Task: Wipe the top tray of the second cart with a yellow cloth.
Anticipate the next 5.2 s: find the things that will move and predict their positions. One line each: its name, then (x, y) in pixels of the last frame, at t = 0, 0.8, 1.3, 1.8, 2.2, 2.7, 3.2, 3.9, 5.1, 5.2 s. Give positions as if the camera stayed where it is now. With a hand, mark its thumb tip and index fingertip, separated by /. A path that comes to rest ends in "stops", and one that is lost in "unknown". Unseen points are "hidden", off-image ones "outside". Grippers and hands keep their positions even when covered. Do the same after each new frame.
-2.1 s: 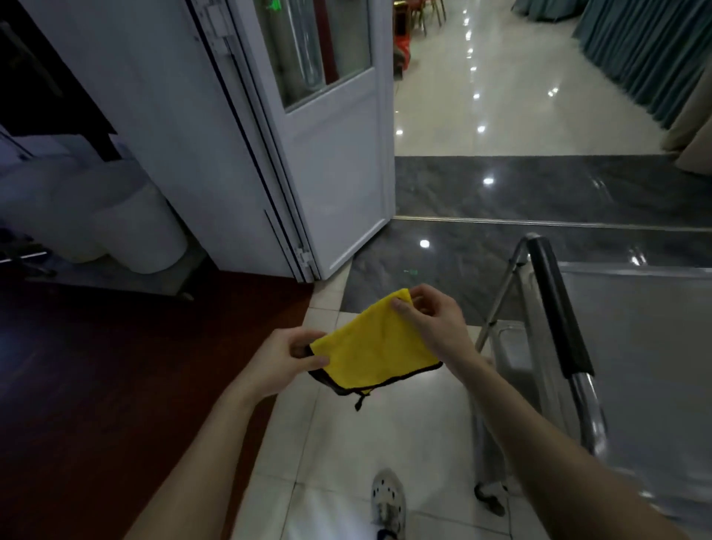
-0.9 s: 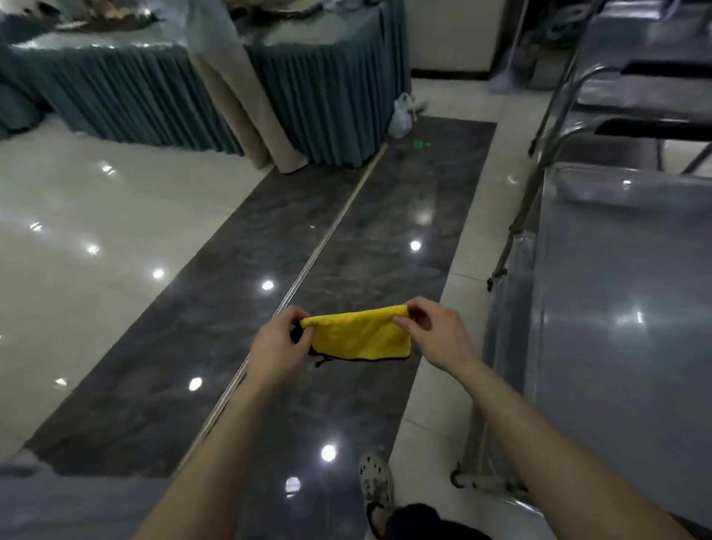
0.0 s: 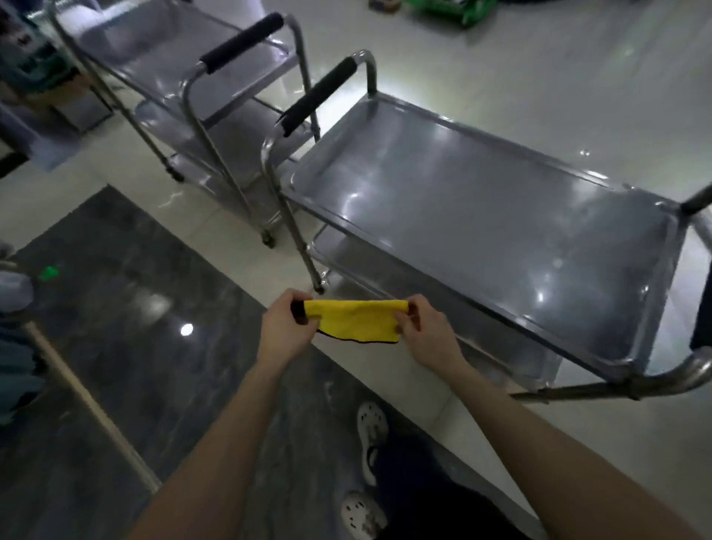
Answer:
yellow cloth with black trim: (355, 320) (319, 273) (333, 272) (341, 264) (338, 264) (375, 211) (346, 245) (402, 220) (395, 278) (399, 279)
left hand: (311, 324)/(312, 306) (295, 251)/(296, 239) (316, 248)/(321, 247) (308, 250)/(306, 248) (307, 216)/(307, 226) (312, 218)/(308, 226) (309, 217)/(304, 226) (313, 221)/(308, 230) (364, 246)/(369, 237) (367, 247)/(370, 233)
right hand: (396, 310)/(403, 315) (347, 285)/(352, 282) (360, 276)/(364, 275) (356, 269)/(367, 269) (322, 259)/(340, 247) (351, 203)/(373, 192) (328, 240)/(342, 227) (378, 210)/(403, 204) (376, 268)/(400, 259) (382, 271)/(403, 260)

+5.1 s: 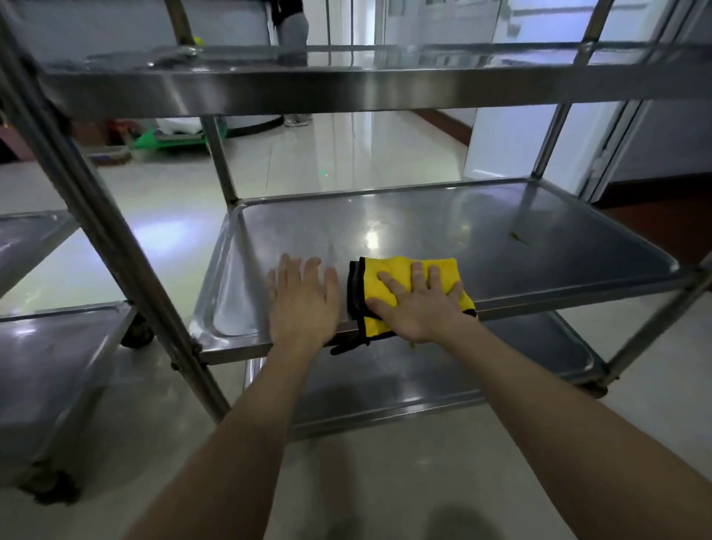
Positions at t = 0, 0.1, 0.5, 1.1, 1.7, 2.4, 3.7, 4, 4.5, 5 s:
yellow cloth with black trim: (407, 295) (414, 292) (416, 222) (411, 270) (470, 241) (472, 217) (597, 239) (594, 241) (581, 206) (558, 239)
left hand: (325, 272)/(314, 264) (329, 276)/(309, 261) (344, 279)/(318, 264) (317, 272)/(297, 259) (436, 255)/(411, 231) (445, 242)/(414, 232) (453, 232)/(425, 226) (528, 225)/(497, 213) (529, 234)/(493, 225) (518, 233)/(489, 220)
right hand: (369, 299)/(383, 271) (382, 296)/(388, 268) (382, 224)/(392, 209) (399, 289)/(376, 267) (454, 249)/(436, 229) (448, 222)/(448, 204) (568, 242)/(567, 225) (566, 242)/(564, 223) (550, 205)/(556, 193) (542, 245)/(529, 226)

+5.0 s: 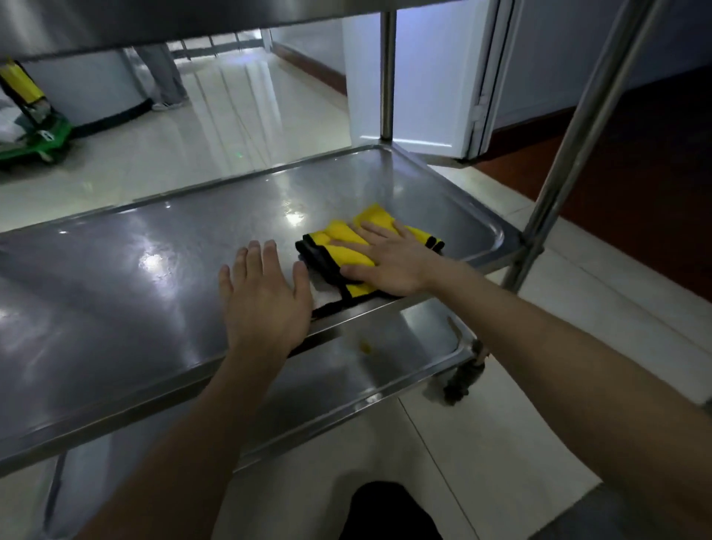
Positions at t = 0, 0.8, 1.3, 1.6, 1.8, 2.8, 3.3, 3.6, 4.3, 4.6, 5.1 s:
yellow cloth with black trim: (367, 252) (348, 195) (355, 275) (353, 267) (323, 222) (220, 265) (118, 296) (136, 352) (9, 356) outside outside
left hand: (294, 264)/(267, 247) (306, 266)/(279, 241) (281, 258)/(266, 242) (148, 312)/(134, 300) (145, 320)/(125, 298) outside outside outside outside outside outside
right hand: (343, 267)/(334, 237) (318, 205)/(325, 182) (328, 295)/(316, 262) (321, 289)/(314, 253) (281, 237)/(294, 206) (175, 287)/(185, 254) (74, 327)/(72, 293) (80, 397)/(78, 352) outside outside outside

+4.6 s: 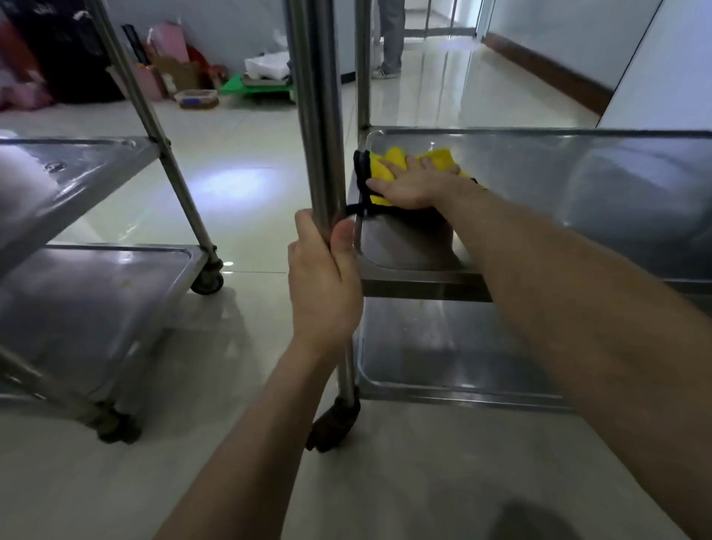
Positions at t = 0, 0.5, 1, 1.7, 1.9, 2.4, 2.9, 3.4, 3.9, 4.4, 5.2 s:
yellow cloth with black trim: (414, 178) (484, 292) (450, 440) (446, 374) (447, 375) (426, 373) (399, 342) (457, 320) (436, 369) (563, 380) (525, 323)
left hand: (342, 216)/(335, 227) (417, 295)/(403, 353) (481, 398)/(469, 392) (420, 391)/(409, 383) (391, 415)/(344, 430) (355, 330)/(346, 354) (354, 331)/(343, 358) (358, 336)/(347, 360) (361, 336)/(356, 354) (466, 382)/(447, 375) (469, 351)/(441, 324)
right hand: (365, 182)/(381, 160) (470, 343)/(443, 287) (506, 429)/(519, 346) (453, 388)/(469, 349) (423, 372)/(430, 344) (398, 374)/(403, 341) (367, 348)/(374, 319) (420, 317)/(440, 294) (414, 376)/(409, 346) (527, 377)/(535, 349) (493, 319)/(502, 296)

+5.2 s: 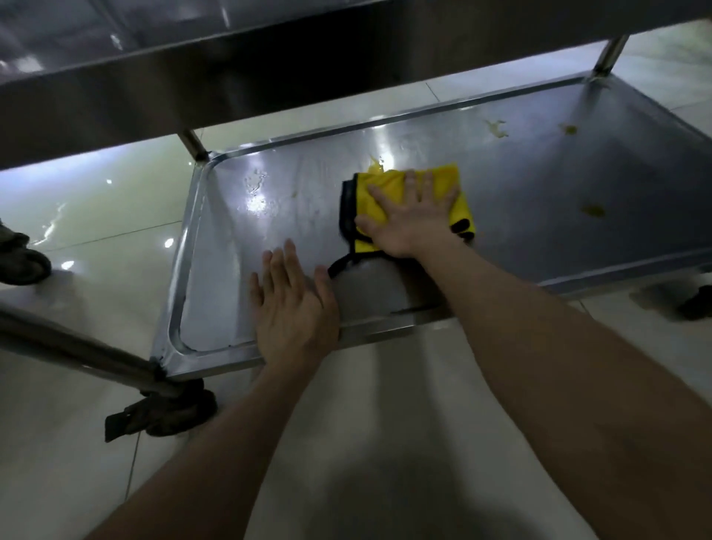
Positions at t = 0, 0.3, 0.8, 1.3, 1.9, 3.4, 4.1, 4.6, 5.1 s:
yellow cloth with black trim: (406, 212) (436, 263) (476, 257) (472, 261) (688, 200) outside (584, 251) (390, 208) (361, 278)
left hand: (316, 268)/(280, 241) (313, 267)/(280, 243) (327, 272)/(303, 256) (383, 232)/(357, 220) (489, 222)/(446, 208) (487, 223)/(453, 208) (403, 233)/(381, 217) (289, 256)/(268, 240) (228, 301)/(233, 316)
right hand: (359, 217)/(376, 185) (411, 276)/(400, 238) (442, 268)/(450, 225) (435, 272)/(441, 231) (647, 203)/(648, 170) (687, 189)/(685, 160) (560, 273)/(535, 235) (354, 227)/(353, 195) (330, 297)/(322, 262)

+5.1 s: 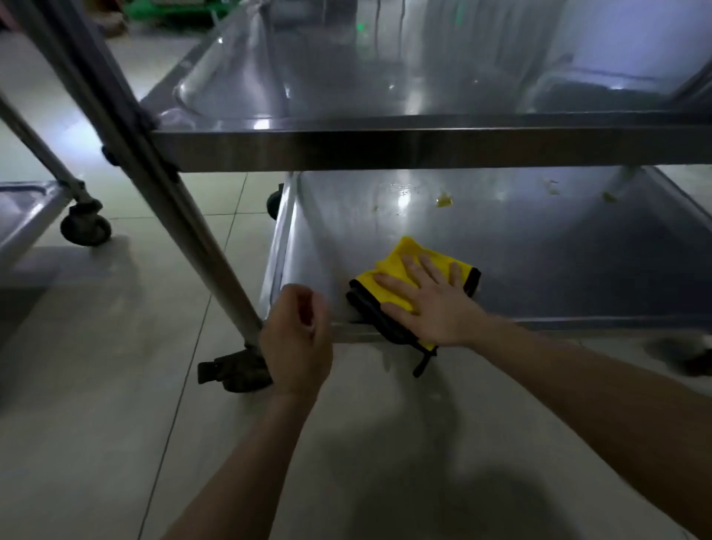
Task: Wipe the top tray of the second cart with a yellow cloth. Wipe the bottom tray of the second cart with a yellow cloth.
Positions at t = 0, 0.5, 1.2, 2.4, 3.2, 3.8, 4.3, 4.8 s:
yellow cloth with black trim: (412, 292) (384, 250) (343, 302) hidden hidden hidden hidden hidden
left hand: (313, 290)/(314, 302) (248, 262)/(238, 273) (243, 268)/(234, 278) unknown
right hand: (385, 303)/(378, 273) (351, 260)/(353, 235) (330, 342)/(317, 310) unknown

